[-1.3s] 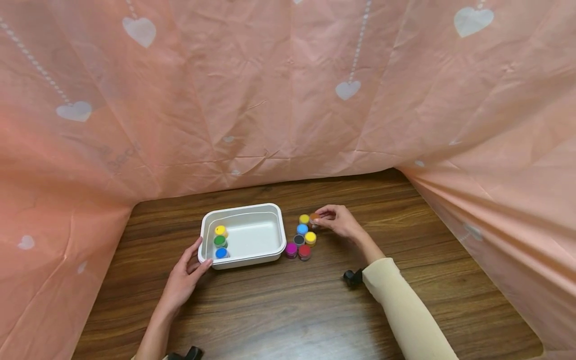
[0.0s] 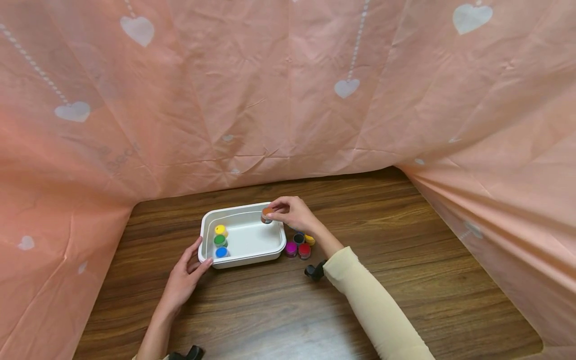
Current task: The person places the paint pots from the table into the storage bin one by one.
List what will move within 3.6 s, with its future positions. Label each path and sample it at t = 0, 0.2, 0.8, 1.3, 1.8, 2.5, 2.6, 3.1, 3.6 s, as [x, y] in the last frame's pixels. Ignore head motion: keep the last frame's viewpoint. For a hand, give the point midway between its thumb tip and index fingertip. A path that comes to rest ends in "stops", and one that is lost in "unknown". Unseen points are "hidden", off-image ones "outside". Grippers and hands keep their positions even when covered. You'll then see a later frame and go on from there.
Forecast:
brown paint pot: [267, 215] [258, 216] [235, 223] [230, 227] stops
right hand: [273, 212] [264, 213] [238, 221] [233, 226] [235, 230] [236, 230] [237, 230] [237, 229] [243, 224]

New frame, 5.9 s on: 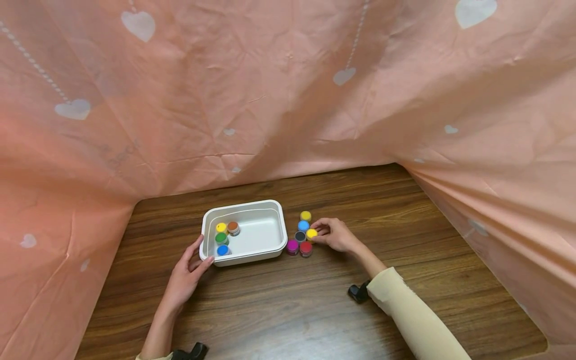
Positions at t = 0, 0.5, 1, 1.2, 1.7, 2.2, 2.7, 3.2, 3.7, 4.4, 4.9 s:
bright yellow paint pot: [311, 235] [313, 231] [311, 224] [310, 222] [297, 222] [276, 223] [255, 225] [238, 229] [233, 234] stops
right hand: [317, 234] [317, 229] [315, 223] [314, 221] [302, 221] [282, 222] [259, 224] [241, 227] [236, 233] [239, 236] [239, 238]

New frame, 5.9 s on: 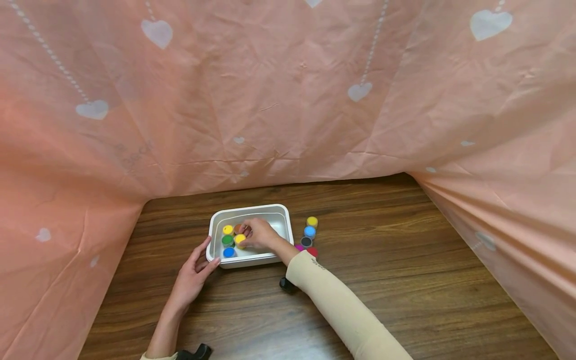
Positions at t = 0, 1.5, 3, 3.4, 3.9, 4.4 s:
right hand: [245, 241] [249, 235] [318, 246] [319, 252] stops

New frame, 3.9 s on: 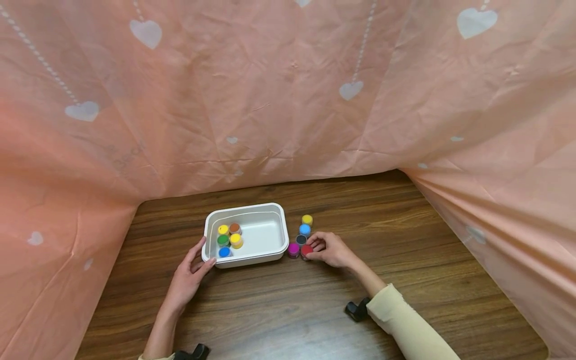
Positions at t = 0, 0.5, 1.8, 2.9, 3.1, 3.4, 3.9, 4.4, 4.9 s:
red paint pot: [306, 252] [307, 251] [296, 232] [255, 231] [250, 232] [242, 234] [240, 240] [240, 245] [241, 246]
right hand: [313, 251] [314, 251] [301, 232] [261, 230] [255, 232] [248, 233] [245, 240] [246, 245] [246, 247]

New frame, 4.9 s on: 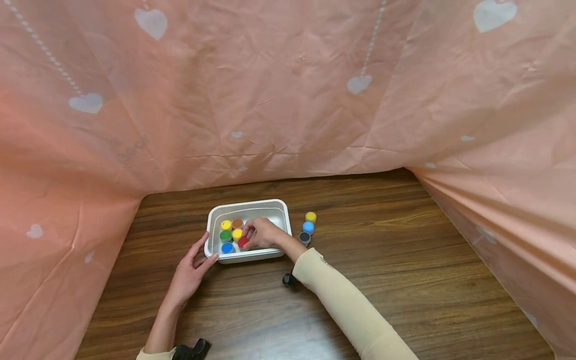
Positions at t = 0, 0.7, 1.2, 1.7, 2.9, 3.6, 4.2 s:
right hand: [249, 244] [246, 245] [247, 244] [261, 226] [316, 213] stops

